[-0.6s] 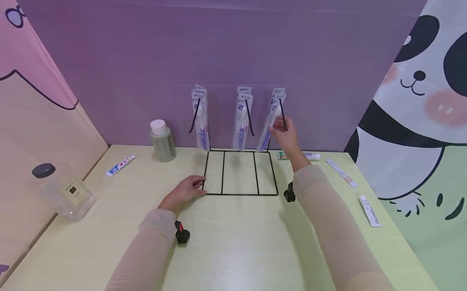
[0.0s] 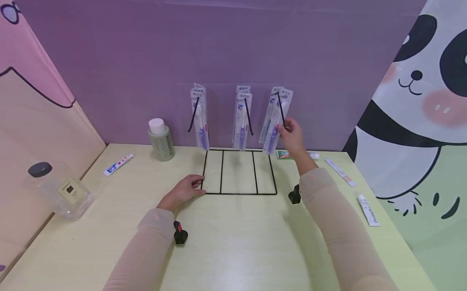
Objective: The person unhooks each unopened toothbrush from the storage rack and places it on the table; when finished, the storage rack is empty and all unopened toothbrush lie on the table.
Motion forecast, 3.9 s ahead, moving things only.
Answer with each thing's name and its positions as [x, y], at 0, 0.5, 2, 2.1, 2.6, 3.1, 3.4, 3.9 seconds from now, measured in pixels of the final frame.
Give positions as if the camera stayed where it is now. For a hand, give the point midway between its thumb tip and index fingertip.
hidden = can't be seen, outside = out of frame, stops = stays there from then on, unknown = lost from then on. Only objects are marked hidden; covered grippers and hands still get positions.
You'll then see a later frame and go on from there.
packaged purple toothbrush: [278, 122] [297, 153] [297, 194] stops
packaged blue toothbrush: [269, 116] [269, 116] [269, 116] [269, 116] [269, 116] [269, 117] [275, 117] [302, 148]
right hand: [270, 124] [292, 145] [292, 176] [290, 169] [273, 124] [267, 116] [273, 113] [301, 135]

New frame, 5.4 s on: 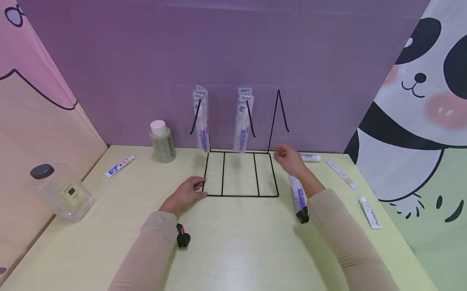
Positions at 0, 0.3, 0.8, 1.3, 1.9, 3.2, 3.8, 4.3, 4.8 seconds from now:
packaged purple toothbrush: [243, 124] [243, 124] [243, 125] [247, 125] [262, 153] [283, 242] stops
right hand: [266, 151] [249, 131] [242, 122] [243, 122] [261, 142] [275, 217] [260, 172] [247, 125] [240, 122]

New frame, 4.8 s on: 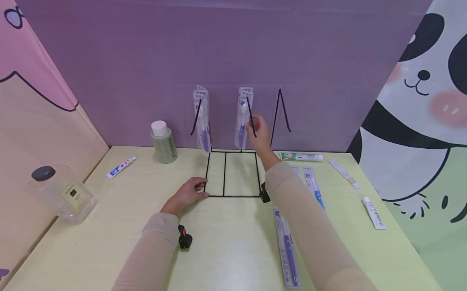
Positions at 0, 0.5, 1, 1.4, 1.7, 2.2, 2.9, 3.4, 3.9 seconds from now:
packaged purple toothbrush: [243, 121] [244, 121] [257, 133] [257, 186] [258, 219] [262, 240] [262, 244] stops
right hand: [241, 121] [242, 121] [255, 131] [256, 175] [254, 203] [256, 221] [261, 197] [249, 137] [243, 115]

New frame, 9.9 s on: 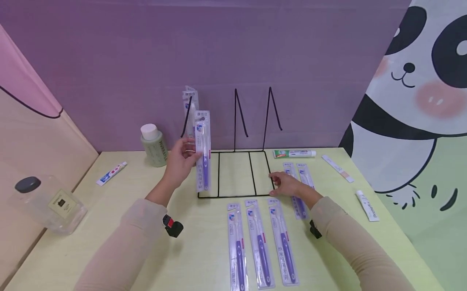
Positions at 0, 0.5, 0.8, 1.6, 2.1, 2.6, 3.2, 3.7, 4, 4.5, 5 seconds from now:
packaged purple toothbrush: [203, 152] [203, 214] [206, 243] [209, 247] stops
packaged purple toothbrush: [190, 113] [190, 113] [190, 113] [190, 113] [190, 113] [195, 120] [194, 121] [198, 124] [201, 131] [192, 174] [185, 197]
left hand: [193, 147] [194, 196] [199, 220] [200, 225] [183, 155] [182, 126] [183, 124] [187, 124] [190, 130] [182, 165] [176, 185]

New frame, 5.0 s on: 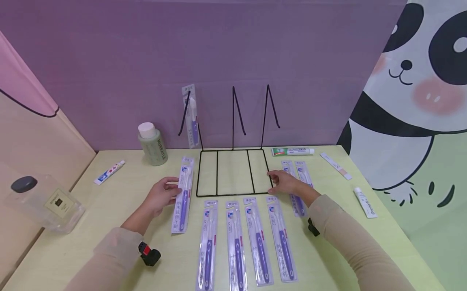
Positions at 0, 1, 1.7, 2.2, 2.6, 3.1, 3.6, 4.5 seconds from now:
packaged purple toothbrush: [190, 116] [190, 116] [191, 116] [192, 116] [193, 117] [200, 128] [177, 166] [163, 201]
left hand: [175, 184] [173, 185] [179, 128] [181, 124] [184, 122] [188, 130] [169, 160] [155, 191]

